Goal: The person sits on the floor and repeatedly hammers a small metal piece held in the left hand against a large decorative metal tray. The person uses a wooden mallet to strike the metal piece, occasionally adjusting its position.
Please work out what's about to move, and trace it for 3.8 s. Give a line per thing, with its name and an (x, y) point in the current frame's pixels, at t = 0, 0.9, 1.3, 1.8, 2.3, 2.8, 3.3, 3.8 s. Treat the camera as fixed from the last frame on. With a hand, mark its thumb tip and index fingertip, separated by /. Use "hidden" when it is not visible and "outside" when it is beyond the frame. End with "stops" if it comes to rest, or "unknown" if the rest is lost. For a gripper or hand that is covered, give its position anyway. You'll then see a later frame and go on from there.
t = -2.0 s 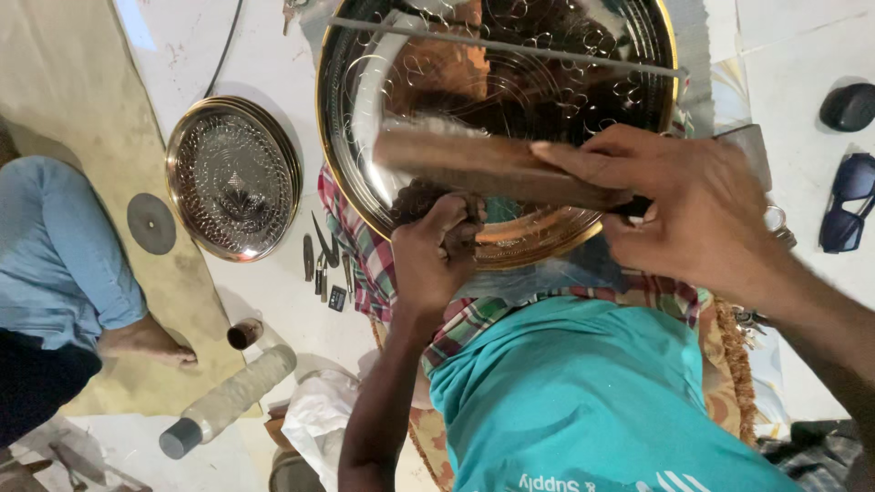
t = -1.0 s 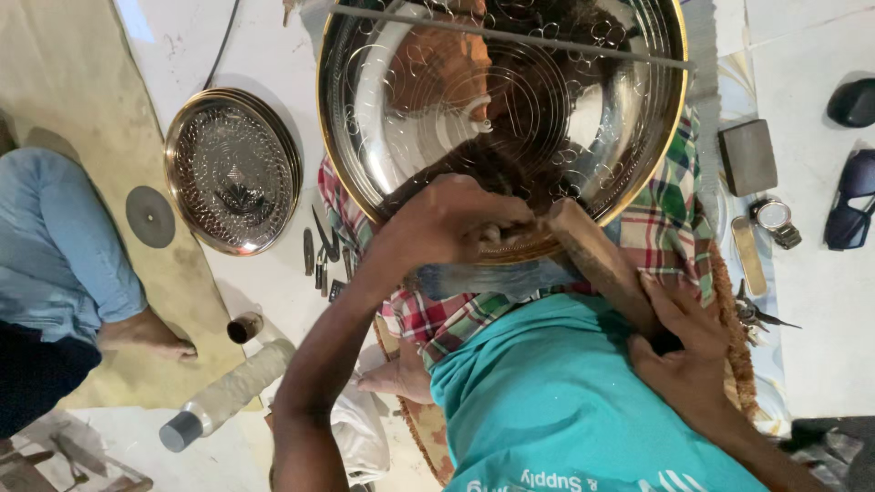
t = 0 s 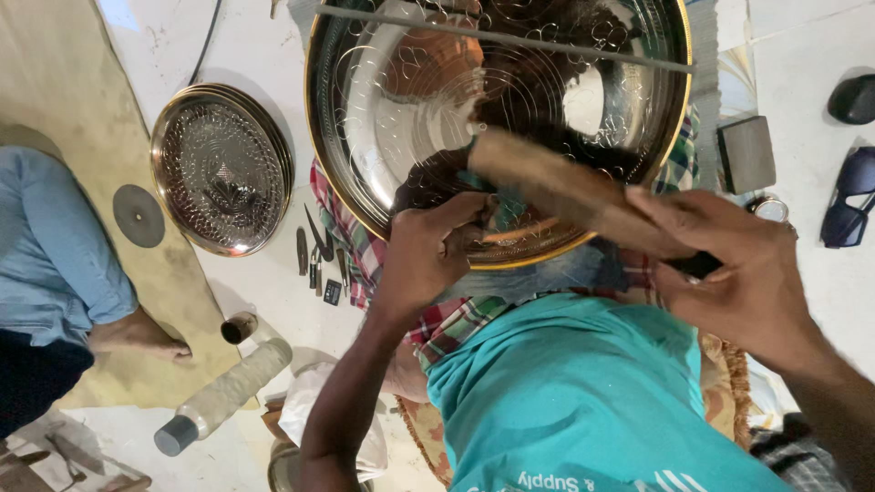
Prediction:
wooden mallet: (591, 202) (493, 152) (485, 179) (505, 127) (590, 243) (545, 177) (452, 159) (456, 141)
small metal chisel: (485, 212) (445, 213) (453, 225) (472, 214) (510, 227) (474, 218) (449, 218) (465, 216)
left hand: (469, 236)/(486, 198) (444, 232)/(448, 211) (448, 234)/(452, 212) (462, 235)/(469, 220) (497, 250)/(524, 214) (465, 229)/(473, 209) (462, 239)/(458, 217) (471, 238)/(478, 220)
right hand: (674, 269)/(642, 191) (604, 201)/(512, 110) (572, 214)/(508, 158) (599, 205)/(555, 94) (634, 316)/(635, 246) (655, 238)/(602, 150) (581, 201)/(484, 130) (578, 194)/(493, 108)

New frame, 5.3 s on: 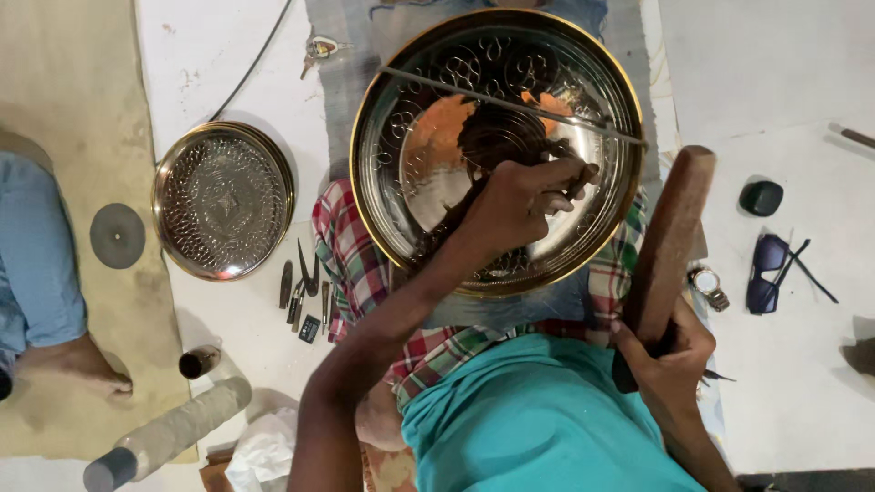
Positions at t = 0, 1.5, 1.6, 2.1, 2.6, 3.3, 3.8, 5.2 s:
wooden mallet: (664, 262) (644, 296) (656, 306) (634, 267) (666, 221) (595, 196) (650, 291) (634, 287)
small metal chisel: (577, 180) (580, 256) (580, 256) (577, 242) (568, 212) (519, 204) (568, 209) (573, 255)
left hand: (547, 204)/(585, 167) (556, 233)/(569, 235) (557, 234)/(569, 234) (558, 216)/(585, 235) (510, 216)/(570, 199) (495, 216)/(515, 191) (528, 216)/(578, 197) (554, 240)/(580, 242)
right hand: (617, 323)/(634, 300) (613, 234)/(632, 239) (612, 244)/(631, 245) (610, 264)/(640, 251) (655, 271)/(660, 249) (670, 260)/(670, 228) (620, 335)/(628, 320) (629, 286)/(638, 265)

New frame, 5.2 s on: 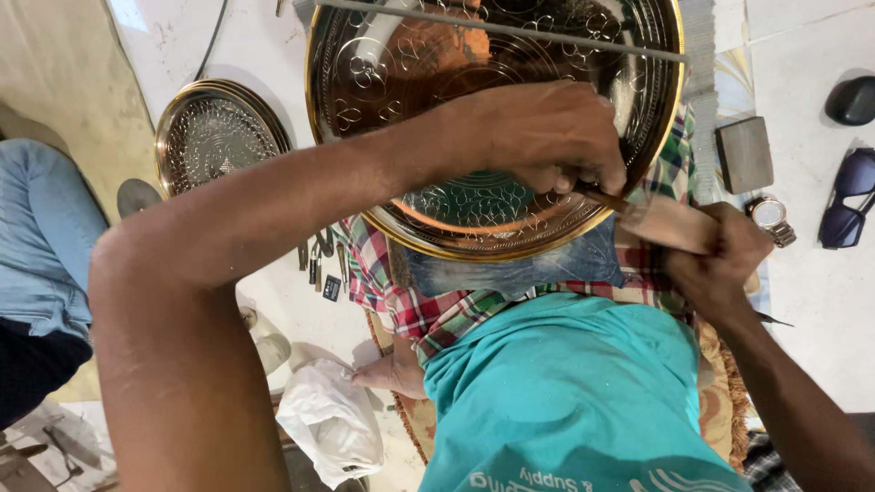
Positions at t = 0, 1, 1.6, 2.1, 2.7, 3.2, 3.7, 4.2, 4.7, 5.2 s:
wooden mallet: (677, 225) (770, 125) (623, 99) (671, 185) (659, 202) (684, 248) (717, 233) (662, 153) (623, 161) (681, 124)
small metal chisel: (602, 197) (577, 154) (511, 151) (564, 148) (575, 158) (576, 176) (576, 180) (545, 162) (513, 175) (541, 162)
left hand: (579, 180)/(609, 181) (529, 167)/(580, 138) (502, 152)/(515, 148) (513, 157)/(562, 135) (540, 160)/(597, 139) (526, 170)/(598, 164) (522, 177)/(591, 172) (504, 181)/(553, 147) (506, 190)/(514, 157) (500, 190)/(538, 146)
right hand: (671, 224)/(683, 200) (697, 191)/(721, 183) (713, 180)/(718, 138) (649, 260)/(686, 191) (679, 280)/(703, 203) (658, 304)/(673, 279) (671, 279)/(705, 254) (706, 239)/(721, 144) (745, 221)/(672, 143) (688, 222)/(736, 126)

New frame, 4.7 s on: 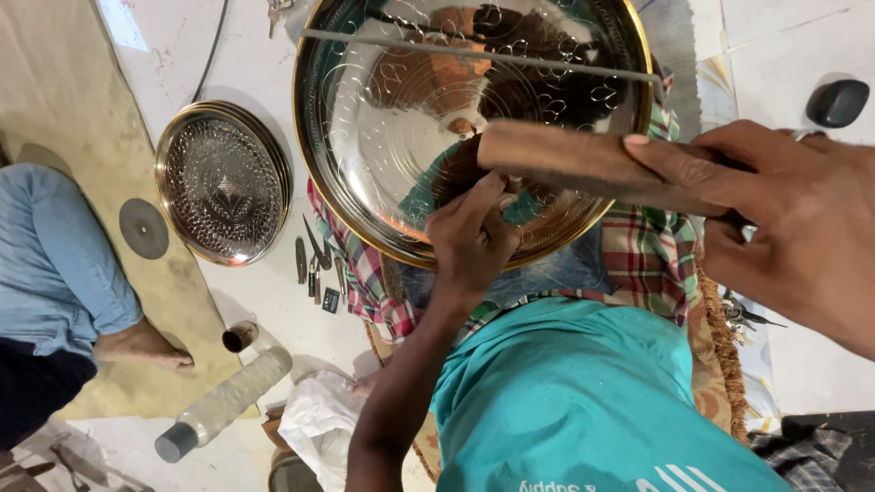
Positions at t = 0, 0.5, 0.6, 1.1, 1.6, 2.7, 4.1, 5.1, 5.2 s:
wooden mallet: (608, 168) (661, 132) (614, 174) (675, 207) (709, 242) (586, 155) (638, 268) (586, 167) (601, 177)
small metal chisel: (503, 184) (529, 172) (524, 176) (555, 184) (559, 197) (496, 193) (563, 219) (496, 194) (493, 189)
left hand: (497, 200)/(502, 168) (491, 200)/(526, 156) (493, 194)/(526, 159) (524, 181)/(554, 181) (539, 204)/(568, 187) (485, 213)/(496, 182) (528, 204)/(574, 202) (492, 220)/(498, 185) (485, 201)/(500, 183)
right hand: (730, 224)/(655, 150) (673, 227)/(713, 134) (693, 242)/(666, 165) (673, 282)/(689, 211) (671, 304)/(714, 250) (685, 211)/(612, 121) (648, 318)/(670, 270) (687, 221)/(625, 142) (704, 238)/(635, 159)

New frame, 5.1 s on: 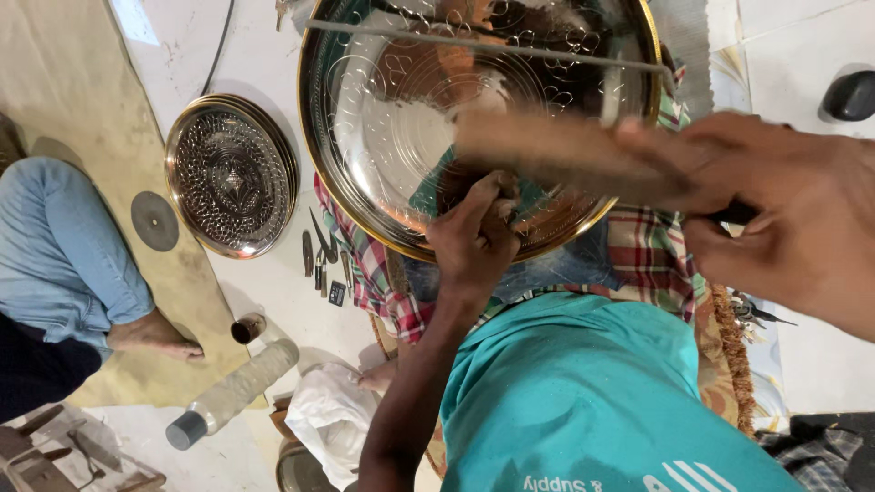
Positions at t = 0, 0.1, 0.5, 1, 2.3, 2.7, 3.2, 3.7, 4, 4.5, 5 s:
wooden mallet: (595, 161) (610, 172) (630, 121) (602, 178) (691, 220) (681, 251) (825, 18) (745, 188) (781, 206) (662, 185) (595, 158)
small metal chisel: (503, 189) (500, 184) (513, 185) (516, 193) (549, 185) (549, 169) (431, 193) (436, 150) (517, 180) (533, 191) (509, 182)
left hand: (498, 215)/(505, 179) (492, 196)/(507, 177) (492, 210)/(509, 172) (512, 217)/(526, 189) (548, 200)/(564, 169) (532, 155)/(559, 148) (442, 172)/(433, 160) (458, 145)/(453, 117) (506, 195)/(522, 165) (502, 219)/(529, 173) (496, 213)/(503, 176)
right hand: (697, 217)/(635, 136) (715, 235)/(645, 153) (670, 204)/(668, 93) (697, 244)/(642, 164) (702, 292)/(732, 197) (672, 311)/(709, 252) (693, 108)/(741, 92) (657, 237)/(685, 221) (668, 286)/(694, 238) (683, 271)/(699, 196) (704, 213)/(645, 135)

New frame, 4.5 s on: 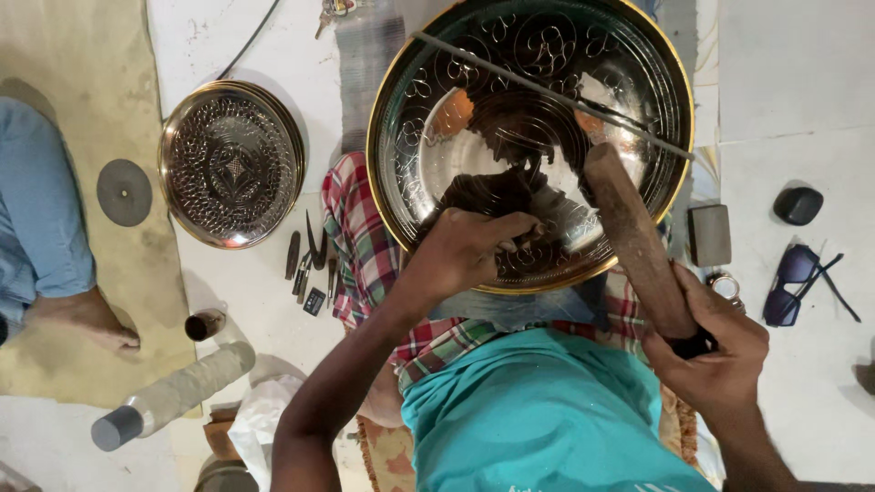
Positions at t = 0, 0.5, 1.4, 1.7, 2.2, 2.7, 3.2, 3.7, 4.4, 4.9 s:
wooden mallet: (643, 249) (590, 215) (531, 210) (516, 198) (547, 155) (551, 241) (639, 287) (603, 275) (537, 227) (503, 199)
small metal chisel: (530, 234) (510, 222) (481, 236) (483, 233) (491, 228) (507, 245) (524, 263) (523, 250) (485, 251) (477, 246)
left hand: (497, 255)/(531, 217) (492, 248)/(506, 215) (477, 249)/(498, 215) (480, 251)/(495, 214) (480, 259)/(494, 232) (478, 262)/(503, 223) (507, 272)/(536, 255) (500, 269)/(537, 238) (474, 259)/(490, 239) (467, 255)/(477, 240)
right hand: (652, 329)/(674, 264) (676, 280)/(637, 204) (615, 264)/(586, 183) (594, 257)/(550, 179) (600, 256)/(571, 170) (632, 291)/(613, 213) (596, 338)/(636, 294) (604, 338)/(633, 288) (618, 290)/(576, 208) (586, 267)/(540, 182)

